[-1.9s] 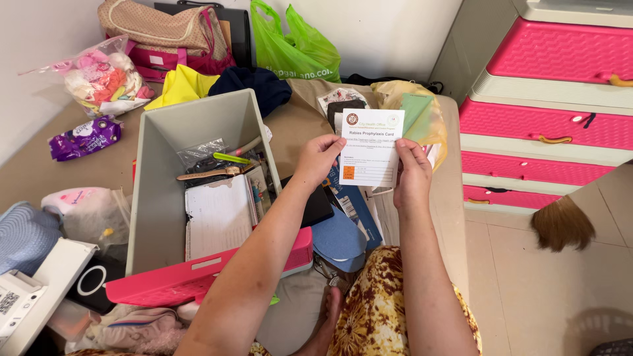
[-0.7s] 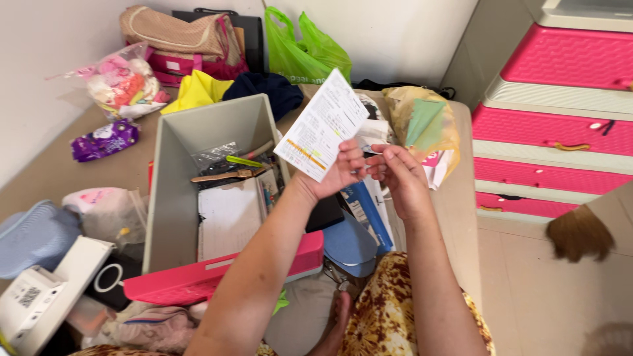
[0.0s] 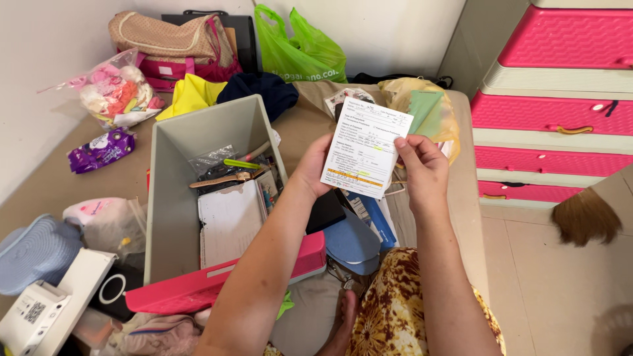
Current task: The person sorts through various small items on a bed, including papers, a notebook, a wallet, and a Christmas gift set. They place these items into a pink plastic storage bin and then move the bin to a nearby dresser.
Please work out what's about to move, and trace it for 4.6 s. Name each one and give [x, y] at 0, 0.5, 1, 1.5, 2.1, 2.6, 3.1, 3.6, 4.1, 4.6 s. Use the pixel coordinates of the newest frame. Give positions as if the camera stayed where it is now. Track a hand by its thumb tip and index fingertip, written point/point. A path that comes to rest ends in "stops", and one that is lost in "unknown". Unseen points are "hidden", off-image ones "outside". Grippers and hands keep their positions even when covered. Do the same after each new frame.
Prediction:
white rabies prophylaxis card: [367, 147] [372, 147] [366, 149] [367, 138] [333, 146] [208, 174] [215, 191] [229, 218] [233, 224] [233, 224]
left hand: [338, 131]/[359, 136] [332, 124]/[352, 128] [337, 129]/[343, 130] [331, 127]/[339, 123] [352, 138]/[355, 127] [202, 163]/[243, 148] [197, 185]/[189, 181] [200, 175]/[209, 182] [206, 158]/[221, 162] [347, 139]/[358, 153]
right hand: [401, 141]/[398, 139] [405, 141]/[401, 139] [401, 142]/[400, 138] [390, 147]/[391, 141] [343, 180]/[343, 163] [283, 167]/[287, 142] [240, 190]/[240, 183] [247, 217]/[255, 211] [243, 171]/[247, 157] [372, 195]/[381, 193]

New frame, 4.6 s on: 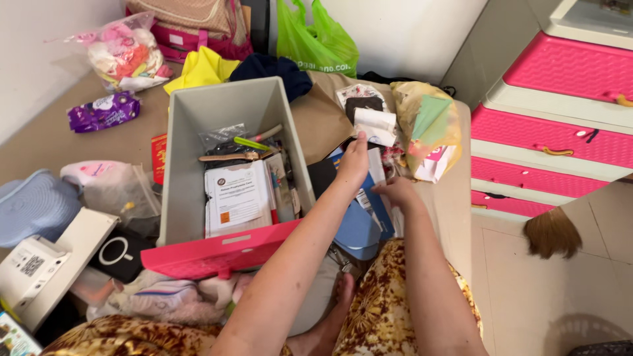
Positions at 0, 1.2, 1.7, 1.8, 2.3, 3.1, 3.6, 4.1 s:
blue BDO Debit envelope with papers: [368, 193] [397, 138] [279, 154] [254, 167] [238, 195] stops
left hand: [360, 134]/[367, 150] [360, 132]/[372, 136] [237, 145]/[247, 154] [218, 160]/[224, 171] [230, 195]/[228, 186] [232, 196]/[230, 196] [238, 158]/[245, 152] [336, 122]/[333, 126]
right hand: [373, 192]/[381, 191] [420, 150]/[415, 137] [298, 153]/[296, 146] [271, 163]/[272, 155] [260, 208]/[271, 209] [255, 220]/[263, 215] [311, 149]/[305, 136] [344, 204]/[363, 209]

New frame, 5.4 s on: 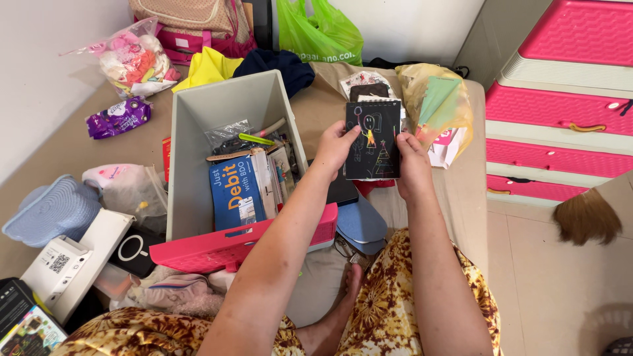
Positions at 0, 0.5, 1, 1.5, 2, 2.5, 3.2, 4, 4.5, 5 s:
black spiral notebook with word strips: [373, 139] [376, 133] [348, 127] [349, 128] [351, 126] [357, 127] [359, 125] [370, 127] [240, 151] [232, 204]
left hand: [358, 126]/[361, 128] [364, 123]/[353, 117] [322, 95]/[363, 94] [323, 96]/[360, 93] [323, 96]/[363, 96] [324, 94]/[365, 95] [332, 99]/[367, 104] [359, 114]/[361, 113] [236, 143]/[236, 138] [231, 164]/[221, 165]
right hand: [402, 136]/[394, 134] [389, 137]/[394, 130] [361, 144]/[375, 120] [350, 156]/[368, 121] [381, 139]/[386, 118] [421, 132]/[418, 121] [401, 129]/[402, 114] [389, 127]/[384, 118] [263, 161]/[263, 155] [251, 217]/[265, 217]

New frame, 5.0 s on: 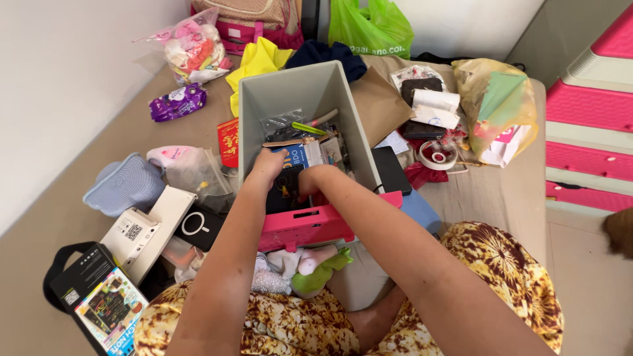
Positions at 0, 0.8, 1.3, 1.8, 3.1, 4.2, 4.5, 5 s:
flat black case: [390, 171] [383, 165] [390, 167] [428, 119] [409, 105] [290, 153] [303, 169] [309, 177]
light blue slipper-shaped pieces: [420, 211] [420, 211] [420, 211] [420, 211] [474, 127] [330, 171] [363, 169] [363, 169]
left hand: [285, 150]/[274, 151] [376, 85]/[377, 93] [387, 104]/[377, 110] [420, 118]/[417, 120] [398, 104]/[402, 106] [286, 147]/[290, 150] [304, 170]/[306, 174] [338, 133]/[320, 121]
right hand: [300, 202]/[312, 203] [387, 183]/[401, 185] [396, 166]/[395, 169] [450, 132]/[442, 129] [466, 138]/[467, 124] [331, 178]/[331, 177] [338, 171]/[340, 174] [394, 184]/[395, 184]

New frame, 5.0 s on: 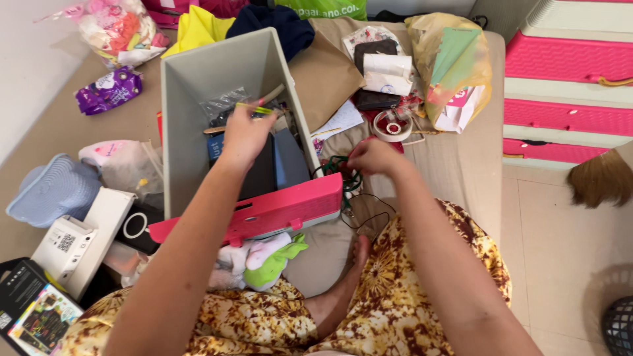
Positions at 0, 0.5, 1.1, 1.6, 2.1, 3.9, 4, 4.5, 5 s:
green lanyard cord: [339, 170] [342, 167] [393, 101] [422, 90] [423, 103] [410, 187] stops
black cord scapular necklace: [364, 208] [364, 208] [370, 171] [388, 102] [356, 90] [203, 62] [218, 96] [272, 180] [263, 163]
red bow hair clip: [392, 147] [392, 147] [392, 147] [392, 147] [392, 147] [392, 147] [392, 147] [392, 147] [362, 155]
left hand: [276, 115]/[256, 102] [332, 76]/[327, 71] [362, 107]/[363, 102] [375, 101]/[376, 101] [312, 65]/[310, 56] outside outside/[158, 6] [284, 144]/[291, 139] [318, 94]/[319, 86]
right hand: [349, 165]/[351, 164] [347, 174]/[354, 167] [414, 96]/[407, 92] [449, 83]/[444, 77] [457, 84]/[439, 85] [298, 125]/[304, 109] [280, 129]/[288, 111] [297, 134]/[299, 128] [378, 157]/[367, 143]

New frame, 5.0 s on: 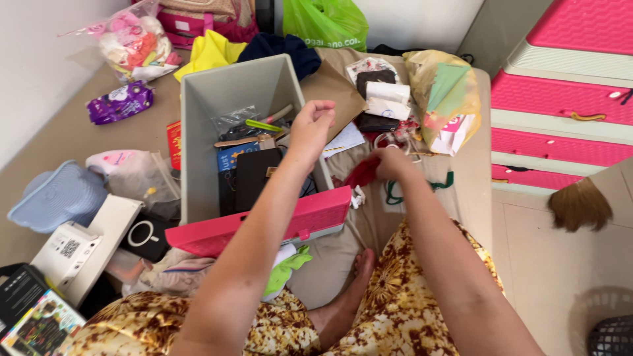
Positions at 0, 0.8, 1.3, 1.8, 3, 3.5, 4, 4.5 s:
red bow hair clip: [364, 170] [411, 134] [405, 137] [390, 117] [300, 139] stops
white tape roll: [392, 143] hidden hidden hidden [406, 122] [395, 133] [394, 110] [384, 110]
left hand: [332, 111]/[333, 105] [374, 133]/[370, 113] [383, 148]/[390, 145] [368, 129]/[374, 122] [335, 90]/[333, 82] [354, 108]/[355, 106] [372, 100]/[386, 111] [368, 99]/[380, 104]
right hand: [379, 173]/[369, 159] [431, 107]/[422, 108] [429, 109]/[420, 104] [428, 102]/[413, 96] [377, 116]/[382, 107] [403, 129]/[410, 120] [411, 110]/[407, 109] [399, 113]/[398, 117]

